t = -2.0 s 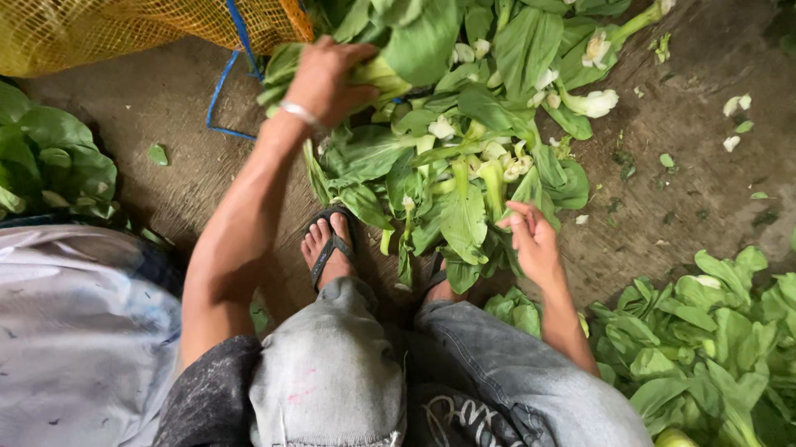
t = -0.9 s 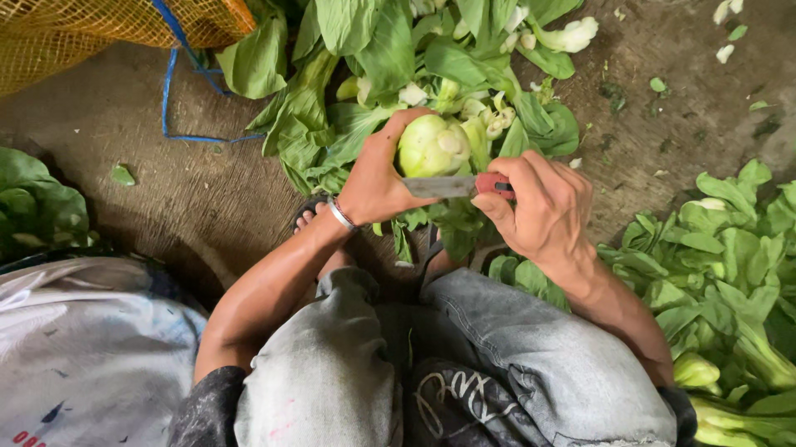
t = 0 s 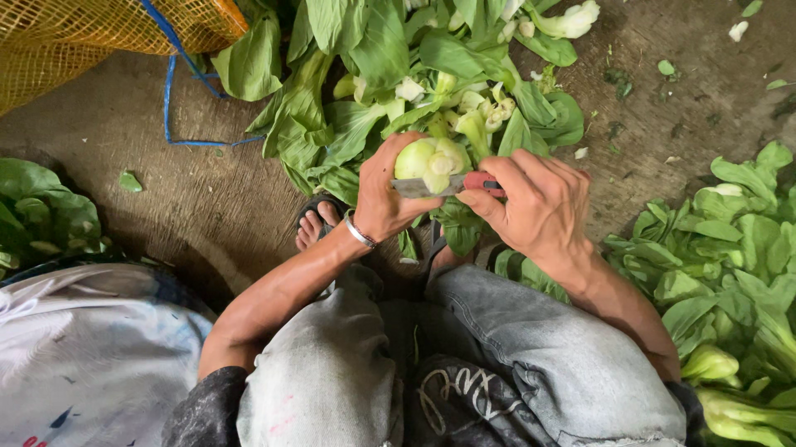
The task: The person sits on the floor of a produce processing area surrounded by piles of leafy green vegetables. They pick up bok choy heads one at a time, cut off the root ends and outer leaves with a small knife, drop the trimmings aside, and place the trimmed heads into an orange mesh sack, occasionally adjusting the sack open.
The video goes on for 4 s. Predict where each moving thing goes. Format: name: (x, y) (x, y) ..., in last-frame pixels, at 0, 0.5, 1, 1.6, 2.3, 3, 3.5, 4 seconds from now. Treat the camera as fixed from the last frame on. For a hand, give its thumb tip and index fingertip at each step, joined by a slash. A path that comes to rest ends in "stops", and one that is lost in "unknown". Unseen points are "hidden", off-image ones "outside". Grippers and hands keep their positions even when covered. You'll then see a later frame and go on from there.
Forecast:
red-handled knife: (453, 185) (468, 177) (487, 193) (551, 172) (615, 151) (594, 125) (586, 122) (509, 165)
bok choy head: (432, 165) (427, 178) (450, 198) (495, 180) hidden hidden hidden hidden
large bok choy head: hidden hidden hidden outside outside outside (486, 166) (447, 163)
left hand: (444, 195)/(422, 135) (444, 208)/(433, 155) (448, 207)/(449, 158) (406, 234)/(385, 221) (344, 19)/outside outside (439, 217)/(451, 185) (463, 212)/(449, 116)
right hand: (456, 197)/(484, 170) (481, 167)/(505, 167) (463, 220)/(463, 170) (569, 153)/(552, 153) (625, 108)/(610, 106) (577, 124)/(566, 108) (548, 165)/(546, 121) (488, 204)/(507, 152)

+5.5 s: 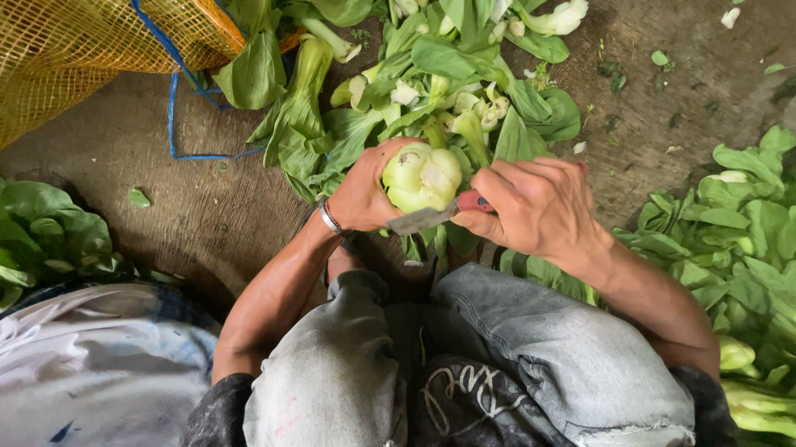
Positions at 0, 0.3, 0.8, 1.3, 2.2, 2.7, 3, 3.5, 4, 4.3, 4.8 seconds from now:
red-handled knife: (444, 211) (451, 195) (504, 148) (502, 198) (441, 218) (492, 168) (448, 208) (451, 200) (611, 159) (706, 135) outside
large bok choy head: (423, 179) (423, 186) (425, 186) (435, 189) (430, 191) (437, 198) (435, 187) (435, 187) (437, 182) (463, 215) hidden
left hand: (430, 215)/(428, 150) (425, 227)/(423, 154) (438, 242)/(428, 154) (441, 235)/(433, 156) (440, 232)/(430, 163) (443, 240)/(441, 173) (447, 229)/(429, 161) (445, 220)/(427, 164) (454, 221)/(426, 160) (445, 236)/(443, 181) (325, 70)/(288, 50)
right hand: (451, 224)/(490, 202) (455, 206)/(491, 192) (512, 151)/(514, 147) (469, 194)/(478, 155) (449, 229)/(482, 212) (494, 182)/(506, 170) (464, 207)/(486, 177) (459, 210)/(485, 182) (478, 187)/(490, 155) (497, 168)/(478, 158) outside

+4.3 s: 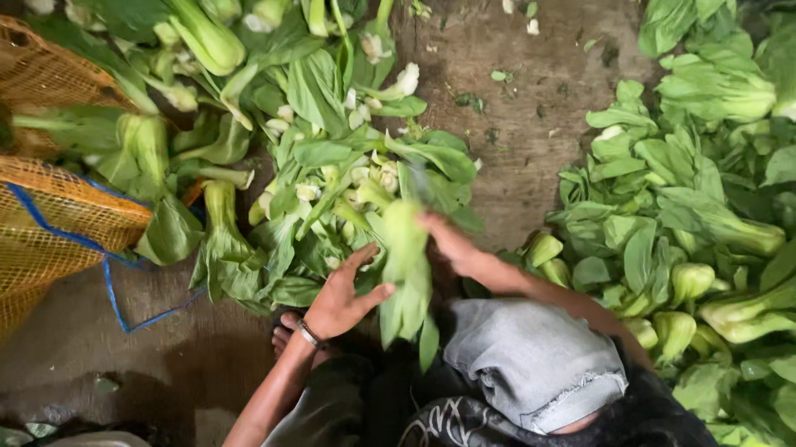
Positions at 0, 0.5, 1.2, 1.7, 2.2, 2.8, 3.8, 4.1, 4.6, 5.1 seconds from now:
red-handled knife: (544, 123) (637, 48) (493, 155) (358, 254) (361, 263) (368, 259) (418, 227) (770, 105) (487, 156) (469, 167)
slender bok choy head: (226, 242) (226, 242) (198, 237) (267, 287) (302, 293) (308, 288) (375, 284) hidden hidden hidden
left hand: (391, 291)/(370, 244) (234, 200)/(196, 198) (256, 210)/(240, 195) (316, 250)/(335, 215) (369, 296)/(375, 259) (360, 301)/(363, 278) (358, 253)/(352, 243) (321, 238)/(296, 223) (198, 186)/(125, 175) (166, 144)/(108, 111)
right hand: (412, 213)/(397, 211) outside (426, 159)/(418, 154) (364, 261)/(368, 227) (367, 269)/(375, 231) (373, 276)/(375, 238) (403, 248)/(400, 230) outside/(762, 49) (464, 142)/(464, 131) (449, 161)/(444, 151)

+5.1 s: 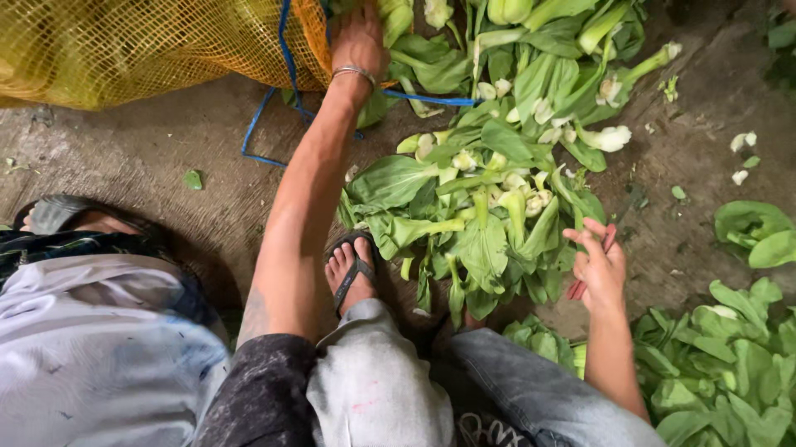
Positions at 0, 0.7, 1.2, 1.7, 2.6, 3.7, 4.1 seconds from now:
red-handled knife: (599, 251) (586, 249) (588, 248) (569, 251) (509, 259) (532, 211) (540, 269)
leafy bok choy head: hidden hidden hidden (384, 42) (486, 204) (465, 264) (483, 255)
left hand: (388, 41)/outside (435, 58)/(421, 1) unknown
right hand: (588, 234)/(587, 222) (569, 237)/(569, 223) (566, 242)/(565, 229) (571, 240)/(572, 225) (523, 271)/(557, 256) (540, 236)/(556, 234) (513, 268)/(526, 240)

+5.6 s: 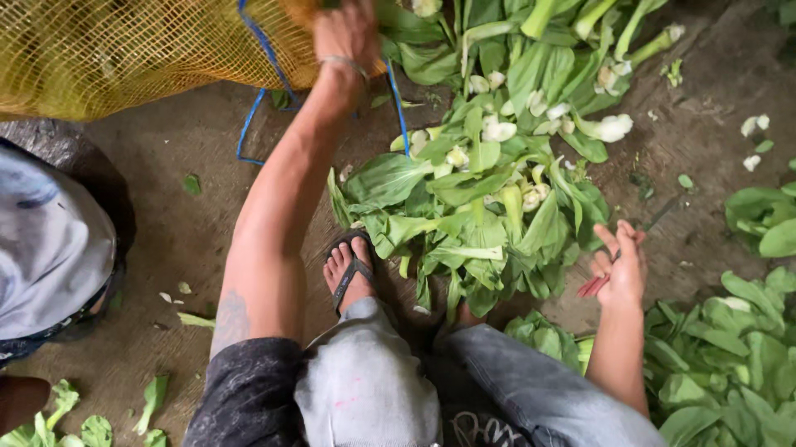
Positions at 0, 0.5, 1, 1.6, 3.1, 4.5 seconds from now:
red-handled knife: (626, 248) (615, 249) (614, 250) (557, 246) (482, 265) outside
small bok choy head: hidden hidden (377, 17) (494, 234) (473, 247) hidden
right hand: (625, 224)/(622, 219) (605, 227)/(608, 219) (606, 227)/(608, 219) (514, 258)/(543, 217) (491, 280)/(516, 268) outside

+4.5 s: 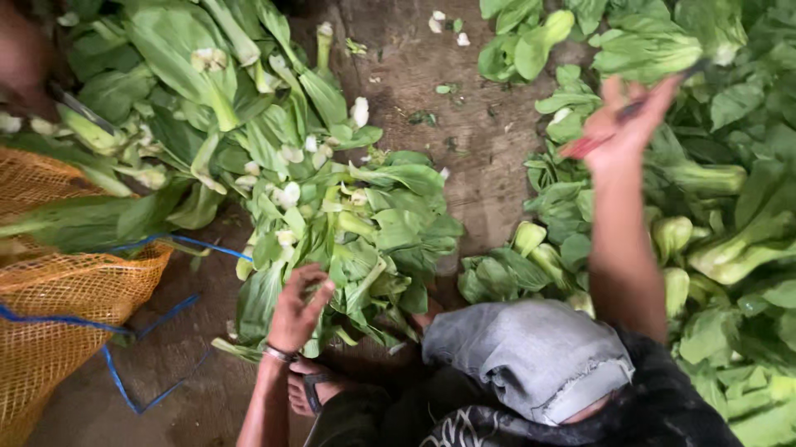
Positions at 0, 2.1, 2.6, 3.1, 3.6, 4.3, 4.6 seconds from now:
red-handled knife: (628, 112) (375, 236) hidden hidden hidden hidden hidden
orange mesh sack: (60, 292) outside outside outside outside outside outside
left hand: (327, 287)/(315, 269) outside (2, 304)/outside outside outside (7, 350)/outside outside
right hand: (657, 80)/(629, 86) (306, 215)/(275, 186) outside outside outside (0, 310)/outside outside

